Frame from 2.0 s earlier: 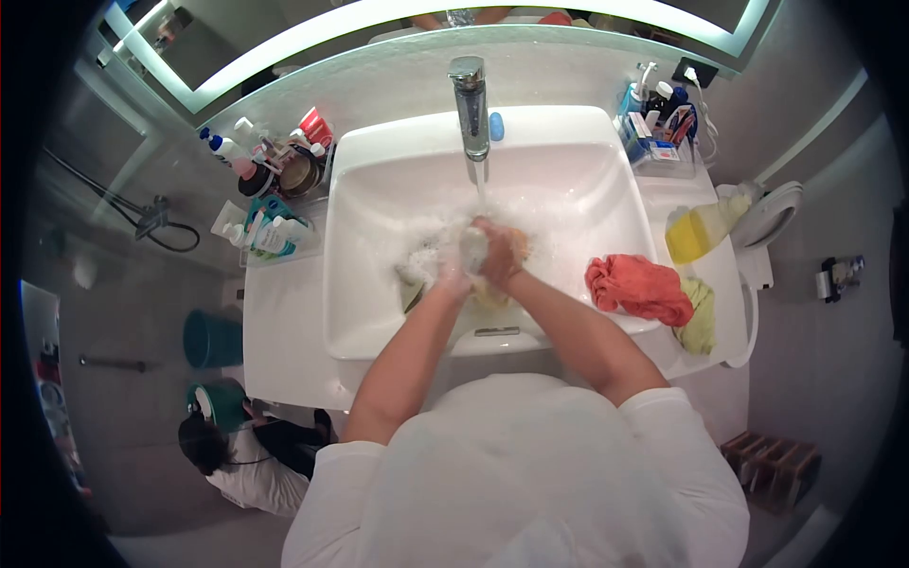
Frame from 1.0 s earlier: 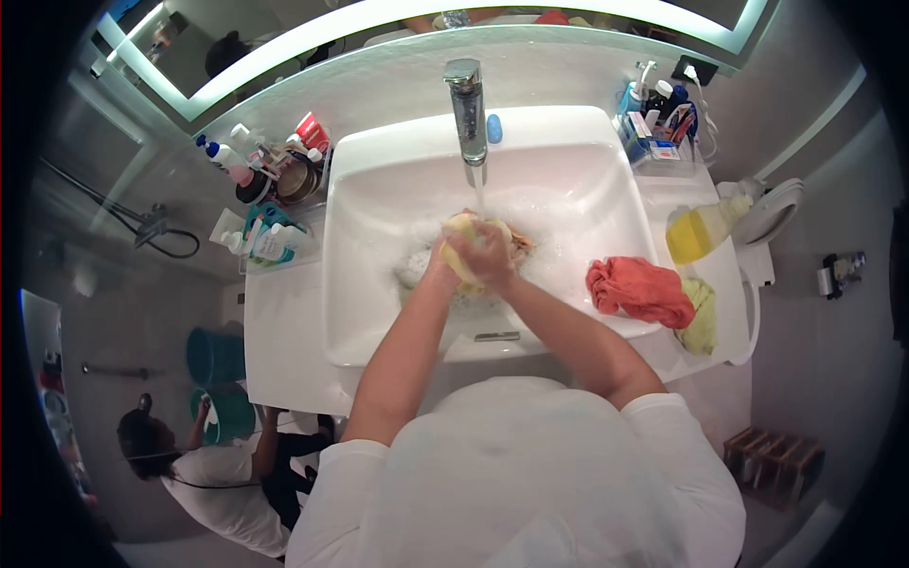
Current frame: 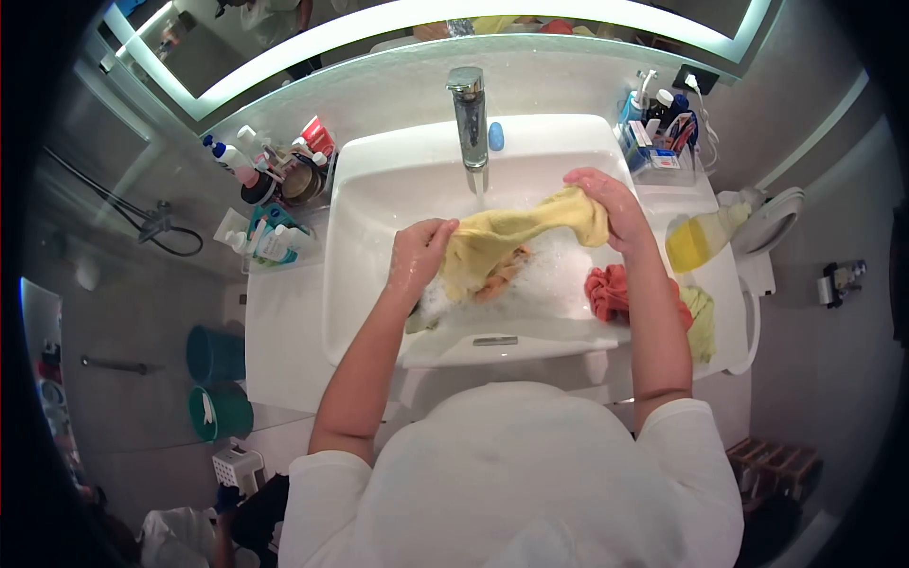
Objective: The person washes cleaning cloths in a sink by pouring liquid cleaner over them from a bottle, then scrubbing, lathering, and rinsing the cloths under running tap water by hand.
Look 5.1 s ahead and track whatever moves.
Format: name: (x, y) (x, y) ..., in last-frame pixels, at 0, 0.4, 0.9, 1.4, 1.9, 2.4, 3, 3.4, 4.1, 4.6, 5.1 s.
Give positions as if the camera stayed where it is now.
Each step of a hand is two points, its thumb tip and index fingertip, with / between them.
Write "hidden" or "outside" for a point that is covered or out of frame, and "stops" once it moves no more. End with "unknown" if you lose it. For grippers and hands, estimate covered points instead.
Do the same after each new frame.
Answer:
yellow cloth: (508, 236) (502, 239) (495, 284) (442, 223) (447, 276) (490, 254) (497, 250) (530, 295) (655, 274) (643, 275) (657, 282)
orange cloth: (501, 277) (501, 277) (501, 277) (501, 277) (501, 277) (501, 277) (501, 277) (501, 277) (501, 277) (491, 274) (506, 236)
left hand: (453, 227)/(448, 229) (428, 194)/(458, 201) (474, 230)/(496, 233) (396, 154)/(426, 156) (446, 249)/(472, 247) (456, 242)/(477, 239) (459, 227)/(473, 226) (541, 296)/(532, 285) (624, 240)/(614, 236) (512, 261)/(499, 254) (488, 229)/(488, 240)
right hand: (582, 185)/(567, 182) (579, 197)/(554, 182) (474, 233)/(482, 230) (481, 279)/(470, 251) (435, 321)/(421, 295) (505, 220)/(503, 227) (514, 222)/(495, 224) (498, 259)/(486, 263) (674, 276)/(683, 250) (632, 255)/(651, 227) (525, 211)/(518, 213)

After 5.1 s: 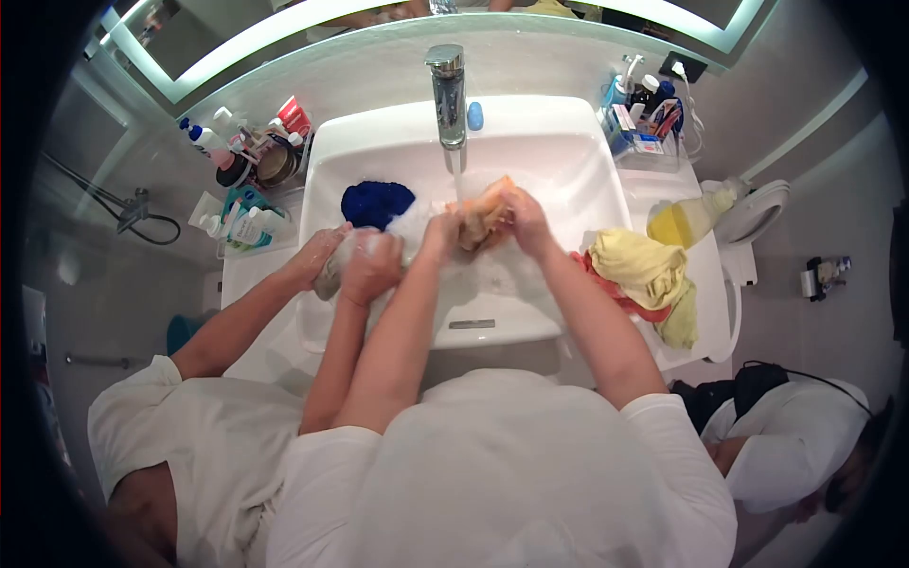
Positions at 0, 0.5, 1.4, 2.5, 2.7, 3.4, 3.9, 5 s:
orange cloth: (483, 216) (485, 233) (477, 236) (496, 240) (499, 241) (444, 246) (473, 232) (495, 246)
left hand: (465, 210)/(465, 222) (474, 219)/(476, 227) (451, 201)/(463, 204) (464, 202)/(480, 207) (486, 199)/(506, 203) (326, 226)/(340, 212) (455, 242)/(443, 243) (485, 218)/(483, 225)
right hand: (503, 191)/(497, 193) (501, 196)/(511, 191) (483, 189)/(478, 198) (473, 196)/(484, 208) (492, 199)/(497, 191) (430, 240)/(447, 240) (486, 229)/(492, 197) (492, 216)/(490, 188)

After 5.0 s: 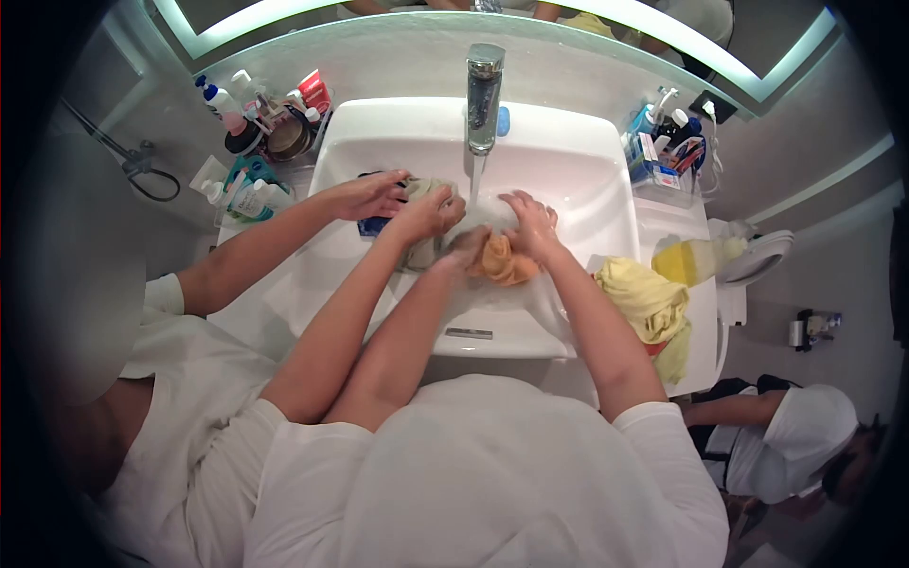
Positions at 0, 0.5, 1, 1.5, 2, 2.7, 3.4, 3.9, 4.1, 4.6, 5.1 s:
orange cloth: (504, 258) (501, 243) (521, 248) (488, 257) (507, 264) (495, 256) (501, 266) (484, 252) (510, 258) (507, 270) (478, 286)
left hand: (497, 227)/(492, 234) (484, 188)/(483, 187) (484, 194)/(486, 191) (467, 247)/(464, 245) (481, 227)/(494, 232) (472, 234)/(464, 240) (501, 199)/(499, 187) (484, 214)/(476, 210) (483, 213)/(484, 220) (481, 233)/(484, 249) (483, 214)/(495, 233)
right hand: (504, 226)/(506, 197) (506, 213)/(508, 219) (535, 193)/(548, 211) (492, 241)/(504, 216) (454, 246)/(466, 246) (501, 243)/(513, 223) (500, 220)/(504, 222) (486, 218)/(497, 222) (448, 236)/(458, 241) (520, 261)/(529, 257) (454, 241)/(459, 244)

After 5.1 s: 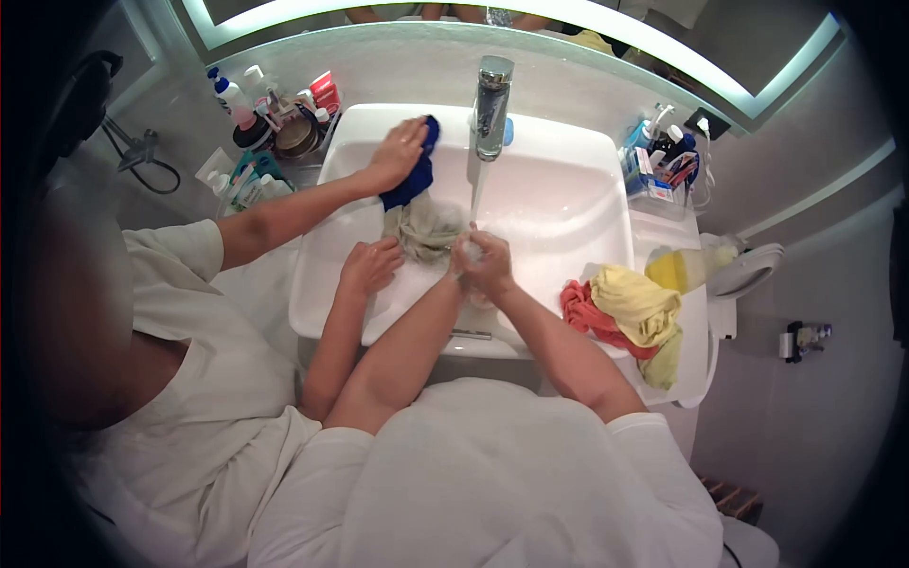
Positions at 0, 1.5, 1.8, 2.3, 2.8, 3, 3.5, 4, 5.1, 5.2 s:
orange cloth: (479, 288) (486, 264) (519, 233) (500, 247) (511, 258) (492, 242) (496, 273) (544, 224) (517, 231) (519, 241)
left hand: (485, 220)/(495, 238) (490, 222)/(510, 236) (478, 233)/(491, 248) (486, 215)/(500, 238) (494, 203)/(504, 221) (459, 178)/(480, 193) (446, 190)/(458, 196) (515, 210)/(521, 215) (491, 180)/(493, 185) (486, 178)/(491, 183)
right hand: (458, 242)/(463, 246) (481, 235)/(485, 239) (570, 180)/(562, 187) (456, 250)/(461, 252) (512, 220)/(509, 199) (513, 229)/(504, 225) (486, 206)/(496, 218) (573, 184)/(576, 187) (551, 211)/(556, 191) (551, 214)/(558, 190)

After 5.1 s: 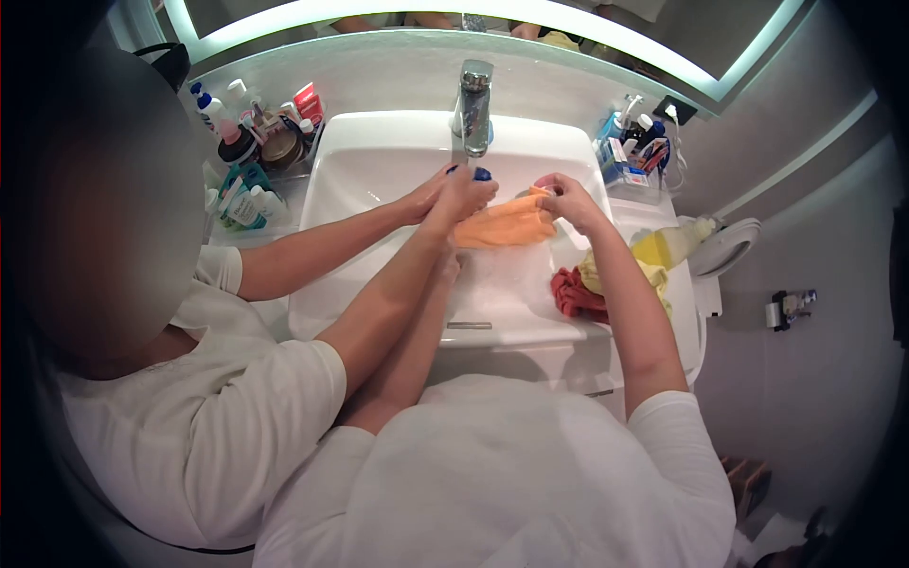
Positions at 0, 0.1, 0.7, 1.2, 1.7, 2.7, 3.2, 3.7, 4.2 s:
orange cloth: (506, 223) (508, 232) (506, 272) (499, 266) (494, 261) (495, 282) (499, 269) stops
left hand: (478, 176)/(480, 181) (471, 176)/(476, 180) (498, 266)/(495, 263) (503, 182)/(499, 180) (462, 183)/(463, 180) (488, 243)/(498, 250) (469, 169)/(489, 173) (486, 209)/(503, 214) (471, 168)/(492, 174)
right hand: (536, 201)/(539, 183) (538, 203)/(541, 181) (512, 278)/(517, 273) (500, 283)/(503, 254) (531, 240)/(536, 250) (499, 251)/(504, 230) (508, 253)/(511, 241) (466, 250)/(478, 256) (522, 246)/(517, 240)

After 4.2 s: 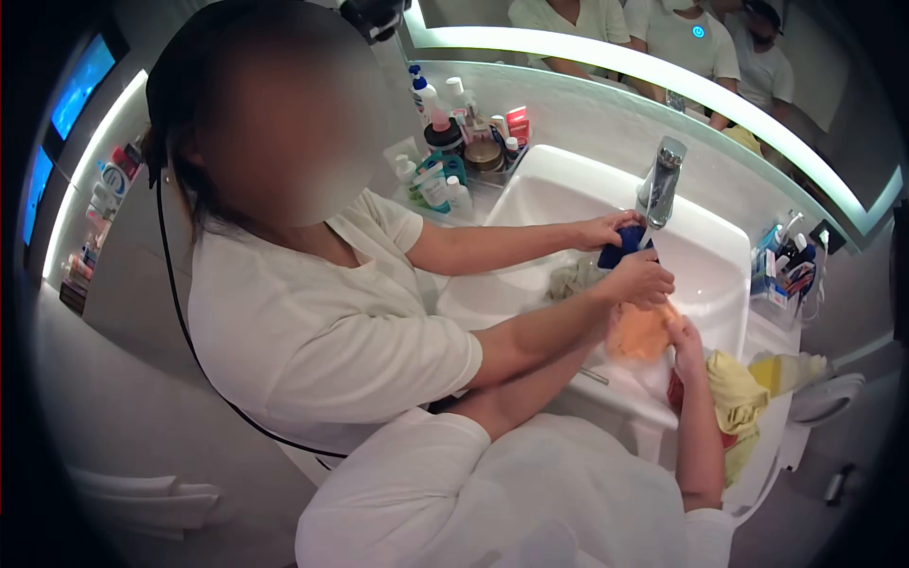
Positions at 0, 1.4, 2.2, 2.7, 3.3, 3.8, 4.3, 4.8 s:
orange cloth: (641, 331) (617, 347) (633, 322) (643, 346) (629, 328) (641, 331) (629, 318) (628, 321)
left hand: (645, 236)/(661, 248) (622, 303)/(630, 309) (626, 290)/(639, 310) (643, 260)/(655, 279) (638, 297)/(651, 312) (626, 295)/(624, 304) (623, 240)/(637, 240) (640, 293)/(638, 292)
right hand: (663, 323)/(661, 316) (636, 299)/(636, 310) (632, 313)/(635, 314) (665, 299)/(675, 307) (638, 303)/(639, 310) (664, 296)/(668, 306) (642, 339)/(645, 317) (612, 319)/(622, 317)

